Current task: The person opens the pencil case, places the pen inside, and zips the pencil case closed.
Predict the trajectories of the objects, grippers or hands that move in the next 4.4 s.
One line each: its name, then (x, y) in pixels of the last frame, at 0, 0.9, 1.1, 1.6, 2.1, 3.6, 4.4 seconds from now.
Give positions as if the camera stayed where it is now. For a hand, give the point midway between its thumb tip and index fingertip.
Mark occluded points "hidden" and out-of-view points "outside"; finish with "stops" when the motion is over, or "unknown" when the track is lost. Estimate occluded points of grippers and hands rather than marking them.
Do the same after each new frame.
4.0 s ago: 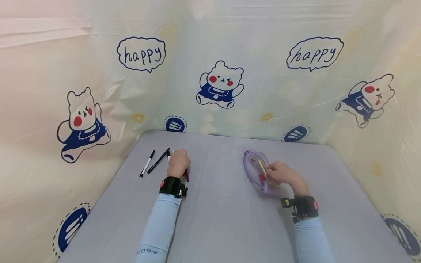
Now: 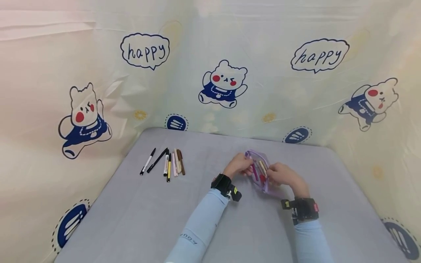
brown pen: (181, 161) (181, 161) (181, 161) (181, 161) (181, 161) (181, 161) (189, 168)
left hand: (246, 166) (247, 163) (244, 161) (227, 158) (207, 150) (176, 159) (176, 159)

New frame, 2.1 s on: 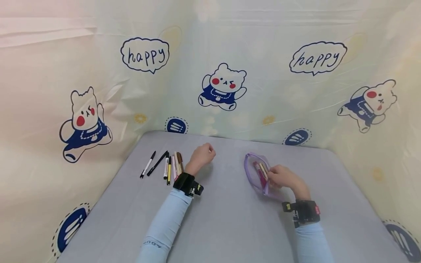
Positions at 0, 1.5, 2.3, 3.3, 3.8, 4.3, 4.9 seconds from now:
brown pen: (180, 161) (180, 161) (185, 171) (188, 170) (195, 168) (205, 164) (219, 165)
left hand: (207, 152) (176, 162) (176, 161) (180, 163) (188, 162) (198, 160) (212, 161)

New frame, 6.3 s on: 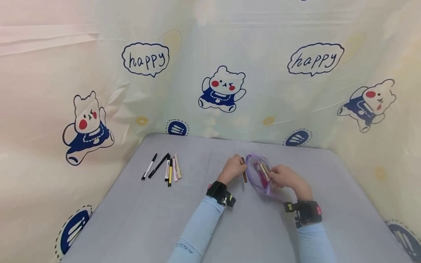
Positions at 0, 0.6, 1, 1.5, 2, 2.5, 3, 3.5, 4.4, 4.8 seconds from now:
brown pen: (244, 170) (254, 171) (264, 169) (268, 169) stops
cream pen: (178, 166) (178, 166) (178, 166) (178, 166) (178, 166) (178, 166) (178, 166) (180, 169) (184, 174) (186, 173)
left hand: (238, 166) (248, 167) (253, 164) (249, 164) (235, 164) (219, 162) (199, 157) (182, 159) (174, 166) (177, 168)

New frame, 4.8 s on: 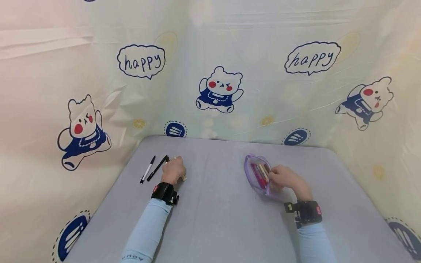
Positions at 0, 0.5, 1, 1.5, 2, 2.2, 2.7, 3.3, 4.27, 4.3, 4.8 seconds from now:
cream pen: (184, 176) (182, 175) (188, 167) (199, 164) (215, 163) (220, 165) (233, 169) (244, 174) (263, 174) stops
left hand: (175, 170) (175, 167) (182, 160) (195, 159) (210, 160) (215, 161) (228, 165) (239, 167) (254, 168) (255, 168) (250, 168)

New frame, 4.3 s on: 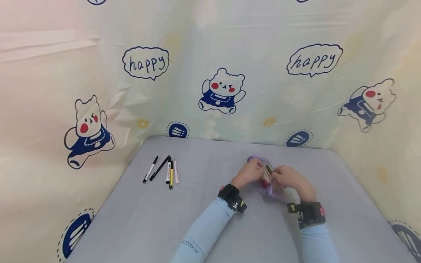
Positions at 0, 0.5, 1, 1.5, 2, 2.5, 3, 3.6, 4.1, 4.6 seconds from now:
pale pink pen: (176, 172) (176, 172) (176, 172) (176, 172) (176, 172) (176, 172) (176, 172) (183, 175) (183, 174) (187, 167)
left hand: (257, 169) (252, 168) (237, 165) (218, 157) (199, 155) (182, 159) (175, 165) (171, 172) (171, 173) (176, 171)

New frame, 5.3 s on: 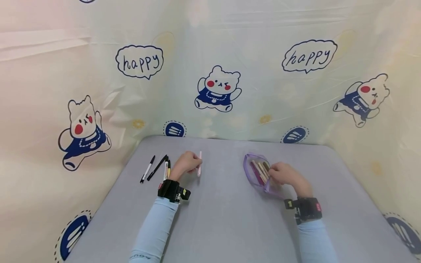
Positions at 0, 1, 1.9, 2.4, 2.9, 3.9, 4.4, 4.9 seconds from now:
pale pink pen: (200, 164) (233, 165) (252, 171) (260, 171) (267, 174) (262, 171) stops
left hand: (193, 164) (227, 165) (245, 171) (252, 170) (258, 168) (244, 163) (230, 159) (211, 160)

